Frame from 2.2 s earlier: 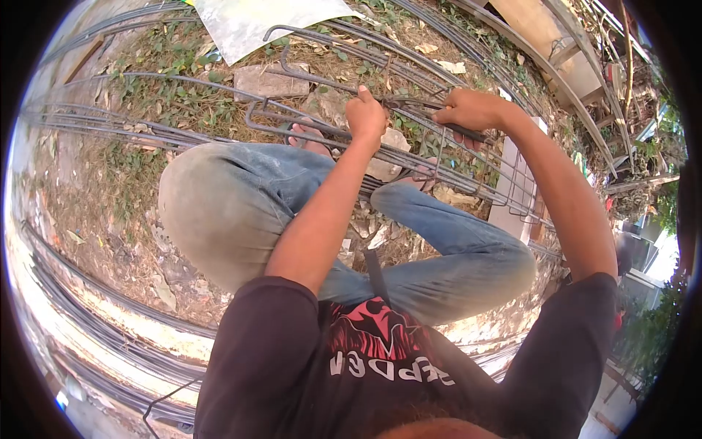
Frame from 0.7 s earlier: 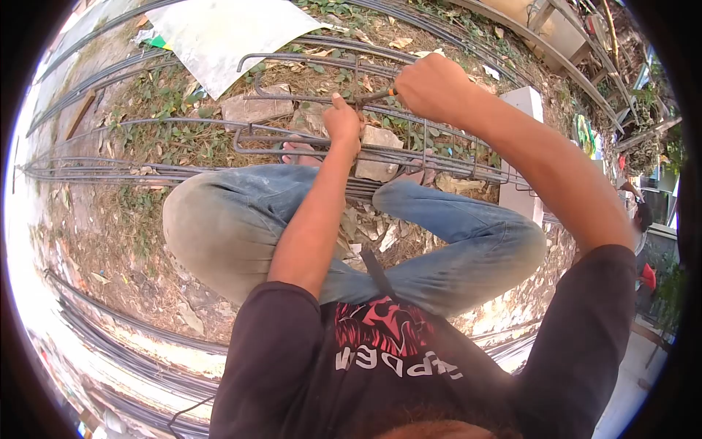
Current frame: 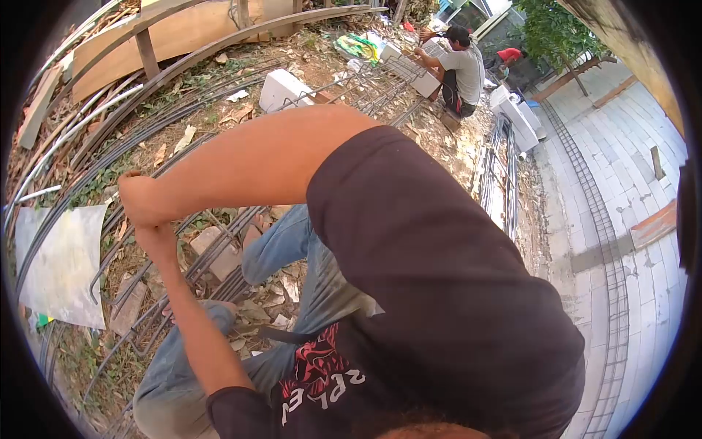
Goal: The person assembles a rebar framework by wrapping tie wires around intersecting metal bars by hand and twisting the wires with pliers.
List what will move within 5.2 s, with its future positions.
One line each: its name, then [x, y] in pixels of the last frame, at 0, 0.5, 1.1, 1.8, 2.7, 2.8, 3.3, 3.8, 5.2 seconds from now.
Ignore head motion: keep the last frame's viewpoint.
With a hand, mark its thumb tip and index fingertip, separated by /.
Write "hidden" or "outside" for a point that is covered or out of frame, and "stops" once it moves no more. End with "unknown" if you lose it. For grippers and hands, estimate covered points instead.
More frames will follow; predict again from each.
pliers with black and orange handles: [156, 222] [154, 214] [150, 202] [148, 210] [170, 205] [171, 201] [190, 215] [199, 227] [229, 248]
left hand: [163, 210]/[152, 208] [166, 203]/[154, 198] [158, 208]/[147, 210] [156, 216]/[145, 206] [119, 229]/[94, 216] [77, 237]/[79, 234] [187, 189]/[185, 197] [114, 143]/[113, 175] [360, 83]/[342, 96]
right hand: [152, 213]/[151, 203] [164, 196]/[159, 196] [141, 196]/[135, 193] [138, 200]/[126, 201] [175, 205]/[189, 197] [179, 211]/[191, 215] [200, 239]/[189, 242] [230, 251]/[226, 242] [366, 99]/[352, 94]

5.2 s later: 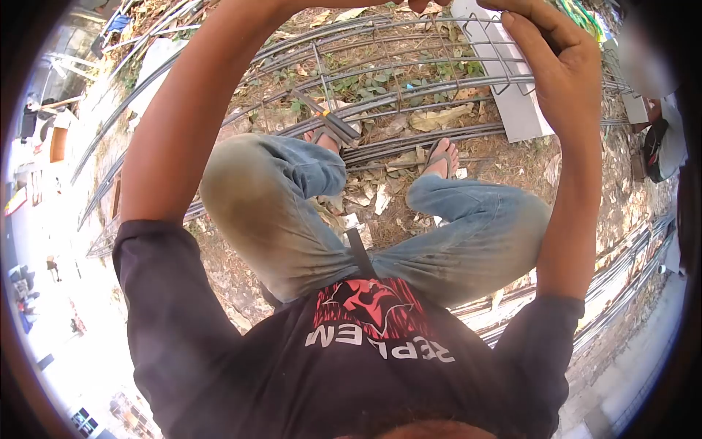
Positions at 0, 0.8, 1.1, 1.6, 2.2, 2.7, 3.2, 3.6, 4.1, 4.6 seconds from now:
thin tie wire: hidden hidden hidden hidden hidden hidden [467, 115] [468, 117] [502, 114] [531, 145]
left hand: outside [362, 35]/[366, 23] [361, 33]/[365, 25] [364, 33]/[369, 22] [359, 9]/[358, 0] [440, 29]/[438, 15] [435, 31]/[427, 15] [434, 23]/[417, 2] [507, 112]/[492, 114] [533, 130]/[519, 124]
right hand: [519, 20]/[498, 3] [514, 39]/[510, 36] [511, 36]/[507, 34] [510, 33]/[503, 28] [558, 24]/[551, 10] [473, 123]/[476, 121] [461, 113]/[461, 113] [469, 118]/[468, 113] [504, 129]/[508, 118] [521, 170]/[523, 153]

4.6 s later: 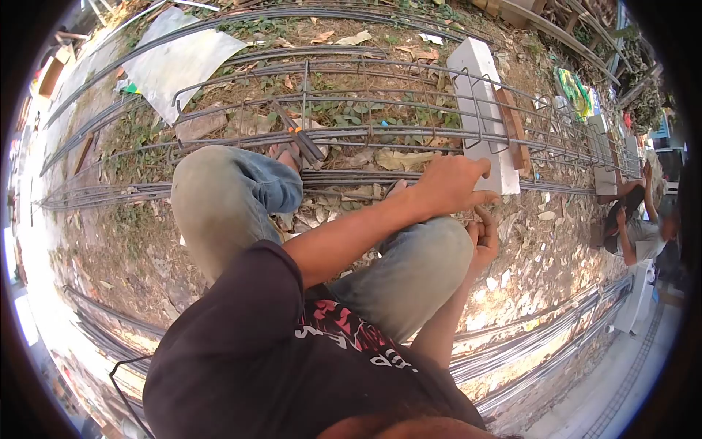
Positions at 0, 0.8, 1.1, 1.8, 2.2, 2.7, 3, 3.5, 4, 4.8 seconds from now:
thin tie wire: [486, 201] [431, 156] [431, 140] [432, 139] [438, 138] [435, 128] [434, 131] [435, 142] [435, 132] [437, 139]
left hand: [491, 187]/[478, 179] [439, 133]/[420, 128] [435, 131]/[419, 131] [433, 133]/[421, 135] [434, 134]/[422, 134] [438, 136]/[426, 130] [438, 136]/[427, 130] [437, 136]/[429, 129] [426, 134]/[430, 128] [435, 133]/[425, 136]
right hand: [471, 222]/[476, 207] [433, 173]/[428, 167] [435, 151]/[429, 146] [435, 147]/[430, 142] [445, 152]/[442, 146] [444, 124]/[443, 123] [439, 130]/[442, 137] [435, 151]/[435, 154] [436, 139]/[443, 134] [437, 147]/[439, 148]

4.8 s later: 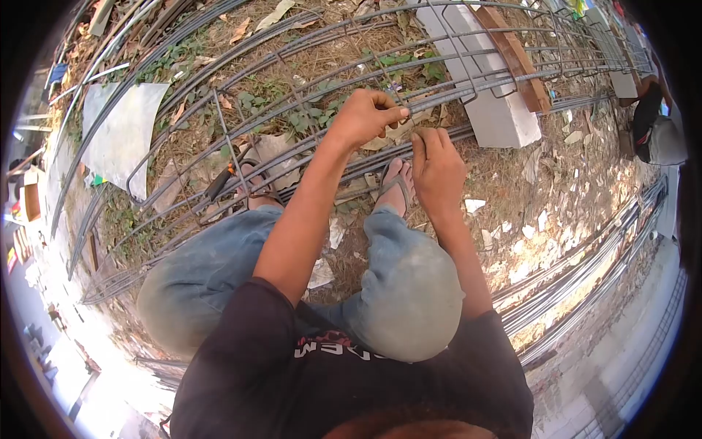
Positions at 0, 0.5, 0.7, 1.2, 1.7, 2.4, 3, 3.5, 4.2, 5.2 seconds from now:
pliers with black and orange handles: [227, 173] [227, 173] [227, 173] [229, 168] [211, 178] [182, 197] outside [559, 277] [451, 136] [443, 150]
left hand: [408, 113]/[396, 121] [408, 115]/[395, 119] [403, 112]/[389, 108] [223, 182]/[223, 177] [205, 186]/[203, 181] [168, 203]/[165, 201] [100, 339]/[173, 355] [454, 171]/[445, 181] [426, 133]/[424, 150] [449, 138]/[462, 152]
right hand: [414, 138]/[419, 137] [414, 127]/[421, 129] [432, 124]/[411, 136] [440, 222]/[434, 219] [468, 263]/[462, 258] [540, 271]/[531, 251] outside [557, 275]/[555, 231] [476, 164]/[456, 122] [459, 183]/[473, 167]

